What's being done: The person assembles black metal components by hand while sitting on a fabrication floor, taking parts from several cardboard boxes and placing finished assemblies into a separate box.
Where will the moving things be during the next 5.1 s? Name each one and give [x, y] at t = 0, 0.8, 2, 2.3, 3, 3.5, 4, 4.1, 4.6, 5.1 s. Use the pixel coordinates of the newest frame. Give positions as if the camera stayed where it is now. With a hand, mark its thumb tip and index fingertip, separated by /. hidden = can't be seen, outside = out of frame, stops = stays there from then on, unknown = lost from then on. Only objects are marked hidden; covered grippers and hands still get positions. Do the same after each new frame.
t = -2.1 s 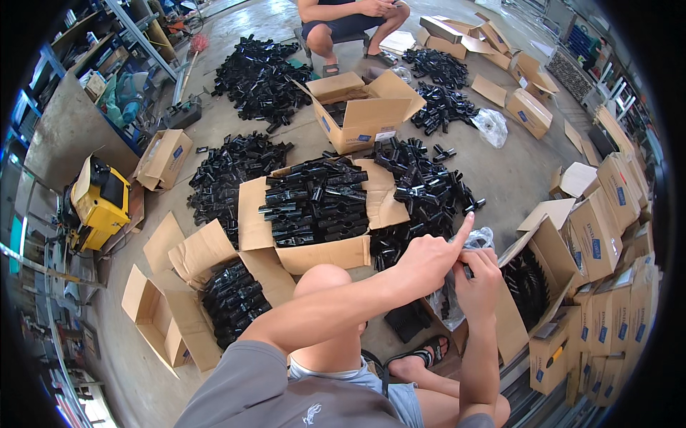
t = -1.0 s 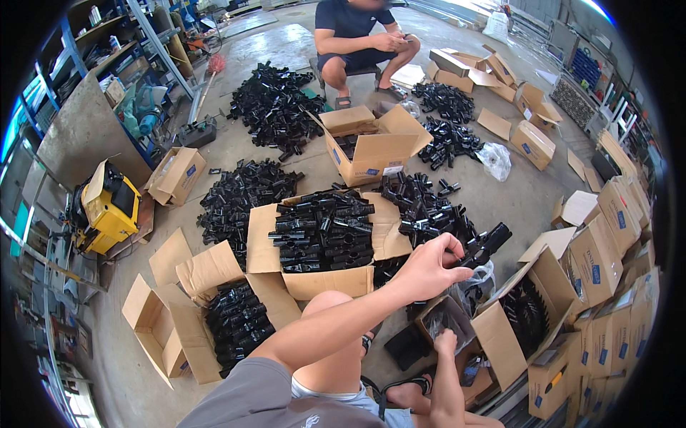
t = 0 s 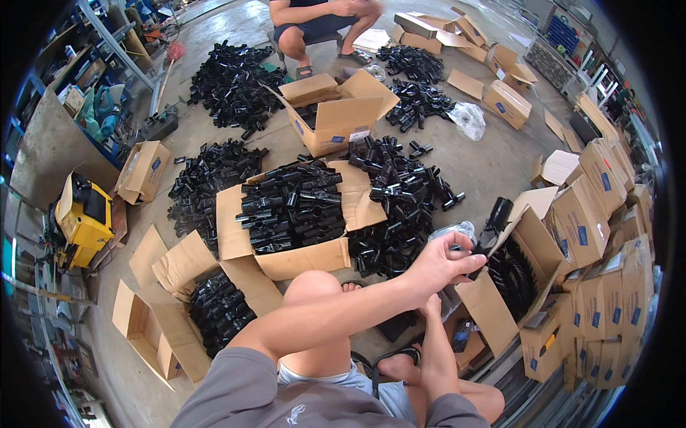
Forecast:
black metal pipe joint: [490, 233] [482, 225] [478, 210] [477, 209] [485, 217] [487, 224] [363, 203] [268, 234] [241, 337] hidden
left hand: [480, 259]/[471, 250] [480, 247]/[469, 240] [465, 246]/[453, 226] [466, 244]/[454, 226] [472, 250]/[461, 230] [472, 254]/[461, 234] [347, 245]/[332, 212] [258, 264]/[248, 237] [232, 349]/[224, 337] [242, 344]/[239, 337]
right hand: [422, 299]/[422, 297] [427, 297]/[429, 296] [473, 247]/[480, 234] [474, 246]/[480, 232] [483, 247]/[485, 246] [483, 247]/[484, 248] [504, 255]/[482, 271] [486, 260]/[469, 275] [440, 276]/[435, 286] [431, 294]/[430, 301]

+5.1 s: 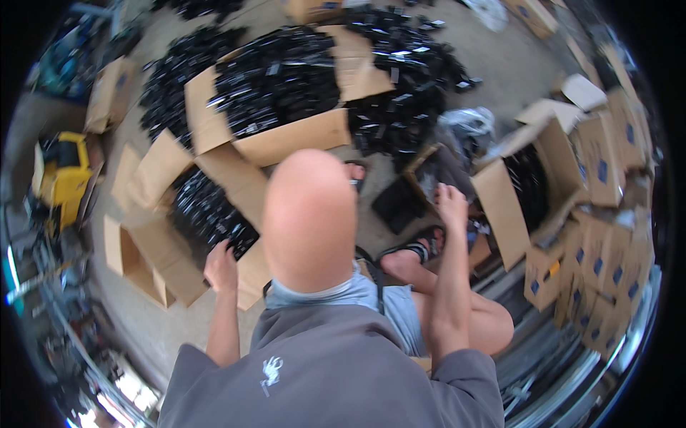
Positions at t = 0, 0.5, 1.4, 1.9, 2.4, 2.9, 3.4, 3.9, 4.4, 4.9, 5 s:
black metal pipe joint: hidden hidden hidden [472, 165] [519, 174] [520, 166] [520, 166] [521, 165] [527, 174] [507, 163] [503, 152]
left hand: [230, 250]/[226, 243] [231, 241]/[229, 236] [245, 178]/[237, 163] [441, 202]/[457, 166] [505, 213]/[510, 196] [492, 212]/[505, 188] [496, 208]/[504, 181] [498, 206]/[505, 176] [490, 210]/[500, 177] [486, 203]/[488, 180] [483, 189]/[486, 169]
right hand: [442, 184]/[440, 192] [418, 191]/[422, 194] [400, 206]/[401, 207] [470, 189]/[472, 174] [512, 194]/[524, 174] [518, 191]/[516, 164] [517, 183]/[520, 160] [519, 184]/[522, 159] [542, 180]/[537, 156] [524, 162]/[514, 142] [537, 154]/[518, 136]

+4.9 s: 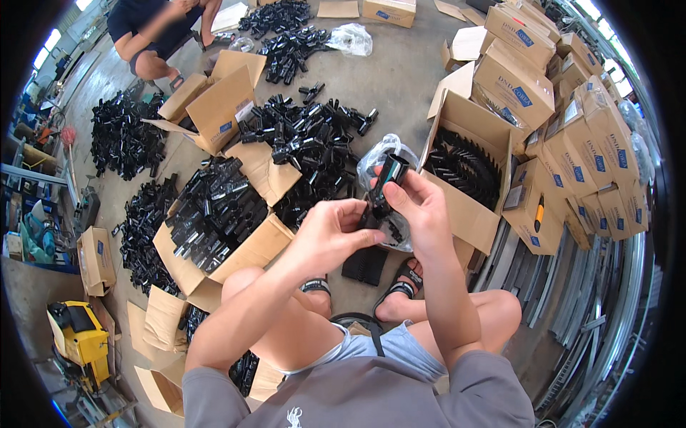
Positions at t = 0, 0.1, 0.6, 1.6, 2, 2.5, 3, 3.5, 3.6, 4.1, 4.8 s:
black metal pipe joint: [383, 193] [376, 186] [354, 175] [355, 178] [352, 190] [350, 192] [354, 193] [338, 161] [339, 155] [327, 135] [327, 131]
left hand: [383, 238]/[381, 216] [372, 229]/[373, 209] [334, 217]/[332, 199] [322, 206]/[319, 199] [323, 210]/[324, 205] [320, 210]/[321, 205] [327, 210]/[324, 204] [334, 191]/[331, 145] [340, 192]/[334, 141] [324, 174]/[311, 126] [323, 174]/[310, 121]
right hand: [390, 184]/[381, 169] [412, 160]/[392, 155] [400, 169]/[400, 169] [389, 152]/[389, 146] [362, 187]/[363, 183] [360, 189]/[359, 184] [366, 190]/[366, 186] [391, 220]/[393, 219] [390, 229]/[390, 228] [389, 234]/[388, 230] [387, 225]/[389, 222]

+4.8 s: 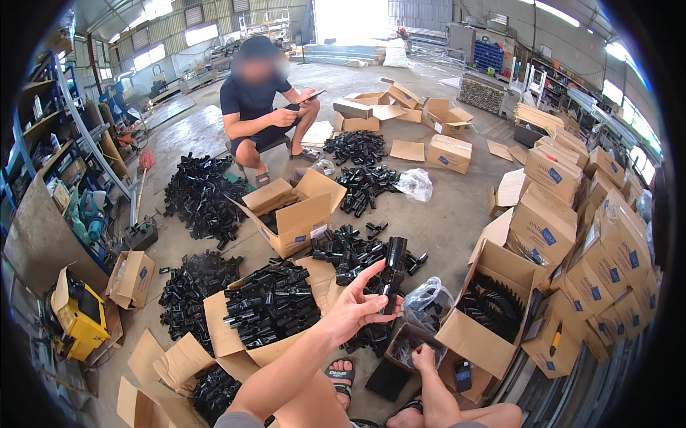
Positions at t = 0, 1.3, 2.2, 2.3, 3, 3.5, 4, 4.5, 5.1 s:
black metal pipe joint: [393, 273] [409, 285] [420, 292] [414, 295] [417, 300] [417, 303] [412, 297] [390, 291] [398, 297]
left hand: [386, 299]/[383, 263] [403, 321]/[395, 276] [407, 331]/[406, 284] [405, 329]/[403, 283] [406, 331]/[405, 289] [405, 333]/[407, 292] [401, 327]/[401, 286] [382, 319]/[381, 282] [379, 318]/[381, 275]
right hand: [416, 352]/[418, 351] [422, 287]/[427, 279] [435, 287]/[431, 294] [432, 291]/[433, 291] [425, 298]/[431, 300] [432, 293]/[431, 302] [425, 296]/[431, 293] [453, 276]/[445, 282] [424, 315]/[427, 314]

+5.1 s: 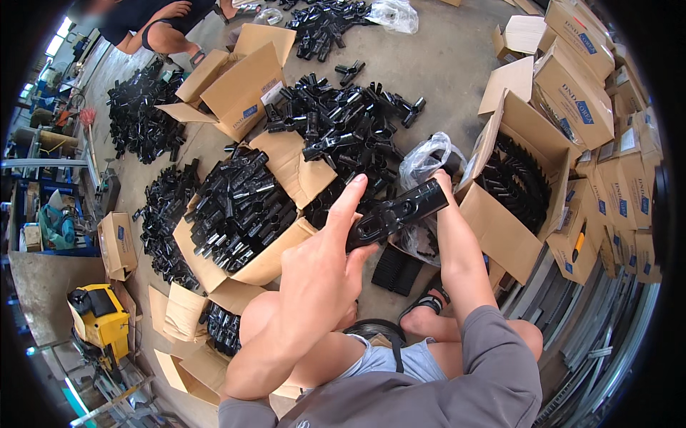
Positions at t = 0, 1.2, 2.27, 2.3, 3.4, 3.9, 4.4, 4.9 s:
black metal pipe joint: [394, 214] [404, 234] [390, 255] [390, 255] [337, 237] [365, 250] stops
left hand: [366, 249]/[354, 176] [373, 252]/[369, 191] [379, 262]/[375, 207] [379, 262]/[375, 209] [328, 329]/[337, 237] [346, 331]/[348, 255] [359, 325]/[357, 258] [356, 324]/[355, 258]
right hand: [428, 179]/[431, 176] [449, 217]/[447, 205] [397, 258]/[395, 255] [397, 258]/[395, 255] [419, 238]/[417, 233] [418, 236]/[415, 230] [420, 235]/[417, 228] [417, 238]/[420, 234]

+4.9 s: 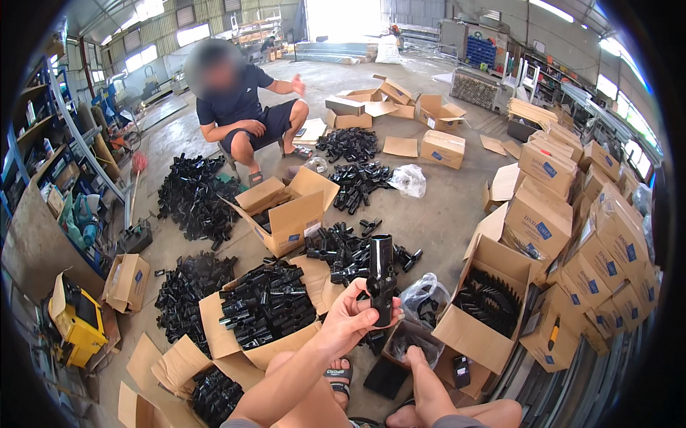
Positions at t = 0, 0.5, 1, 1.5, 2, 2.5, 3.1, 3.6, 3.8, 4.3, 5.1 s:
black metal pipe joint: [382, 280] [376, 279] [376, 275] [372, 273] [373, 273] [379, 274] [395, 276] [401, 277] [403, 278] [365, 273] [215, 425]
left hand: [374, 311]/[375, 289] [370, 310]/[372, 288] [378, 310]/[365, 289] [377, 309]/[359, 289] [375, 310]/[356, 290] [380, 311]/[360, 291] [387, 314]/[372, 293] [388, 314]/[372, 295] [389, 315]/[373, 296] [357, 305]/[340, 286] outside
right hand: [406, 357]/[409, 355] [412, 348]/[416, 349] [411, 316]/[414, 310] [391, 303]/[399, 299] [386, 304]/[393, 301] [390, 300]/[395, 296] [401, 300]/[400, 294] [410, 297]/[406, 286] [409, 290]/[400, 286] [418, 293]/[414, 323] [468, 327]/[469, 327]

